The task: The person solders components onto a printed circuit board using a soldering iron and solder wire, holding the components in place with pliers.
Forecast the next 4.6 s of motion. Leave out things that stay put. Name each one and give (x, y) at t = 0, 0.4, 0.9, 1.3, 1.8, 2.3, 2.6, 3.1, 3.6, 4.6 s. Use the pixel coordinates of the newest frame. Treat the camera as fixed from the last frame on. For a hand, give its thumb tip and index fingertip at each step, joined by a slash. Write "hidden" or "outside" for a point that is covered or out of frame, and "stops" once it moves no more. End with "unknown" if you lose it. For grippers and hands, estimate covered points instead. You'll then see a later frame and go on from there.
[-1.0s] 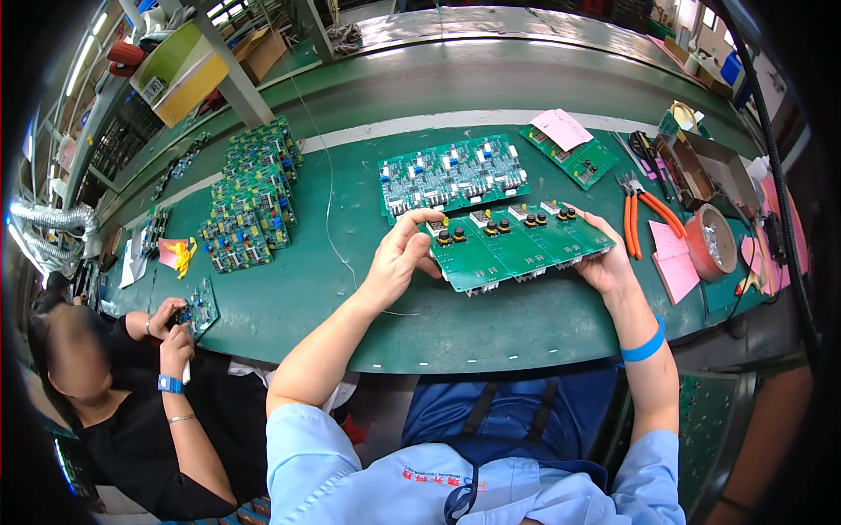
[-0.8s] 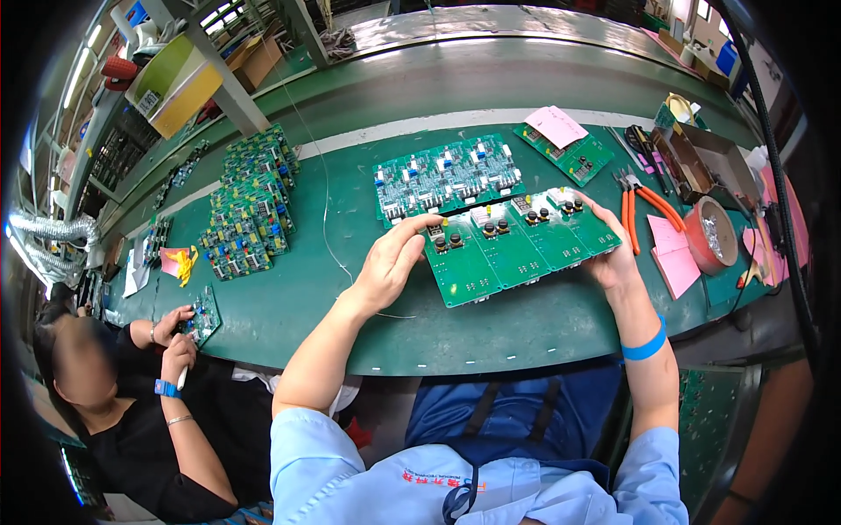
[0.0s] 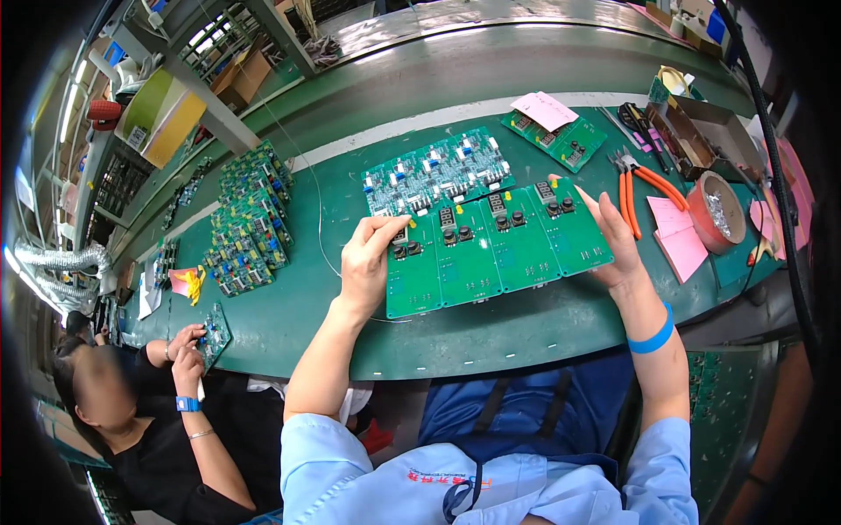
left hand: (391, 238)/(406, 218) (412, 250)/(410, 225) (414, 253)/(407, 229) (416, 257)/(416, 232) (402, 246)/(416, 225) (391, 246)/(410, 225) (389, 244)/(407, 220) (398, 235)/(422, 227) (408, 238)/(431, 231) (404, 228)/(429, 220)
right hand: (605, 189)/(554, 180) (613, 208)/(550, 198) (608, 195)/(550, 198) (610, 202)/(550, 194) (598, 195)/(560, 186) (589, 191)/(555, 188) (583, 196)/(551, 183) stops

